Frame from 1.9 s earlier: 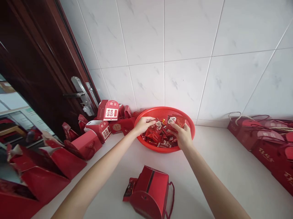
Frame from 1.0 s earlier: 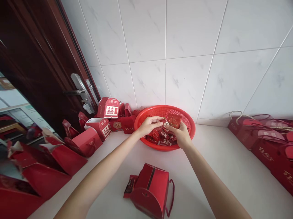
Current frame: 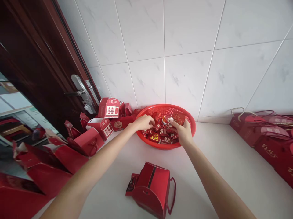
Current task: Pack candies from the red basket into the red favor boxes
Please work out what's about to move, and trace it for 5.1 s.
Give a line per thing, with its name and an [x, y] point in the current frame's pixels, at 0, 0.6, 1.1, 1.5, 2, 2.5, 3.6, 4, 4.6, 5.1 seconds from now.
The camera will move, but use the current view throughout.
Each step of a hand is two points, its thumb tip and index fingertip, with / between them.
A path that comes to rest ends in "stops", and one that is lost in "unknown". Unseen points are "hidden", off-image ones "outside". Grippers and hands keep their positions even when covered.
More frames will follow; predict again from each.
left hand: [152, 127]/[155, 127] [158, 118]/[157, 121] [152, 139]/[157, 133] [159, 118]/[161, 117] [154, 145]/[161, 136] [157, 124]/[163, 119] [156, 125]/[159, 125] [159, 144]/[166, 140] [152, 146]/[156, 144] [157, 140]/[162, 140]

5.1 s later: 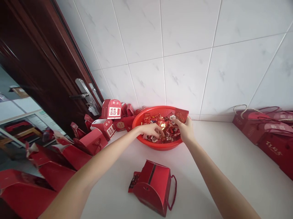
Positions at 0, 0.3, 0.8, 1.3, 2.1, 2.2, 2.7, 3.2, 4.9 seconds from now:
dark red and black candy packet: [134, 182] [134, 182] [134, 182] [134, 182] [134, 182] [134, 182] [134, 182] [139, 162] hidden
left hand: [158, 138]/[164, 139] [156, 130]/[160, 130] unknown

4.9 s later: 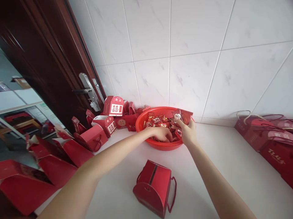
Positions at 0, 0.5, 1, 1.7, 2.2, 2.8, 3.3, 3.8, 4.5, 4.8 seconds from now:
small red candy with gold emblem: hidden hidden hidden hidden hidden [162, 121] [169, 119] stops
left hand: [168, 142]/[173, 144] [169, 142]/[175, 136] [175, 141]/[178, 135] [168, 130]/[171, 128] [162, 126]/[162, 122] [165, 122]/[164, 121] [173, 115]/[172, 113] [171, 114]/[170, 111] [164, 142]/[172, 137] [155, 139]/[167, 129]

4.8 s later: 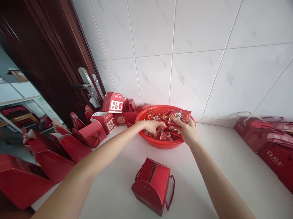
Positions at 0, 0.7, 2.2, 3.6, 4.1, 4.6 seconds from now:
red favor box with cord handles: [152, 186] [152, 186] [153, 190] [163, 176] [162, 176] [165, 176]
handful of red wrapped candies: [181, 116] [180, 116] [180, 122] [163, 146] [158, 153] [169, 152]
small red candy with gold emblem: [171, 117] [171, 117] [167, 131] [158, 161] [153, 167] [165, 167]
left hand: [154, 138]/[167, 128] [154, 128]/[159, 126] [153, 170]/[149, 177] [153, 181]/[148, 167] [149, 191]/[158, 167] [150, 193]/[160, 158]
right hand: [173, 117]/[175, 116] [172, 117]/[175, 116] [169, 133]/[171, 126] [159, 161]/[153, 144] [152, 168]/[148, 152] [163, 166]/[163, 157]

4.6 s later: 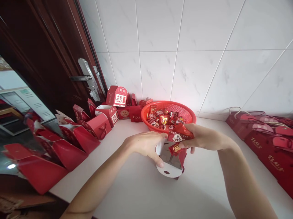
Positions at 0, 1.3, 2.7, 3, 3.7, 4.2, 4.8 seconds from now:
red favor box with cord handles: [171, 160] [176, 172] hidden [179, 174] [177, 169] [178, 169] [179, 168]
handful of red wrapped candies: [179, 137] [184, 147] [185, 158] [184, 157] [177, 165] [177, 168] hidden
left hand: [163, 170]/[168, 144] [171, 182]/[172, 153] unknown
right hand: [176, 147]/[172, 142] [188, 157]/[188, 149] [192, 163]/[184, 155] [190, 163]/[179, 155] [191, 162]/[177, 165] [190, 157]/[175, 143] [188, 156]/[172, 144]

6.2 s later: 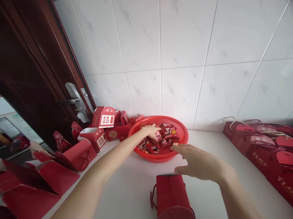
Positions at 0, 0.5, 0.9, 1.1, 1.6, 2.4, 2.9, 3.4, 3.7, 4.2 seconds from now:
red favor box with cord handles: [173, 197] [173, 197] [177, 201] [178, 197] [177, 199] [169, 196] [182, 181] [184, 182] [183, 180] [183, 178]
left hand: [158, 146]/[162, 131] [158, 140]/[158, 130] [177, 211]/[174, 183] [173, 196]/[173, 188] [172, 194]/[173, 183] [188, 164]/[189, 148] [173, 179]/[171, 167] [178, 182]/[178, 171] [180, 183]/[177, 166] [180, 183]/[175, 162]
right hand: [179, 170]/[173, 157] [180, 171]/[173, 156] [183, 186]/[176, 165] [188, 201]/[179, 175] [194, 190]/[189, 171] [166, 167]/[163, 154] [173, 160]/[171, 150] [179, 170]/[174, 156] [179, 164]/[175, 161] [185, 157]/[178, 149]

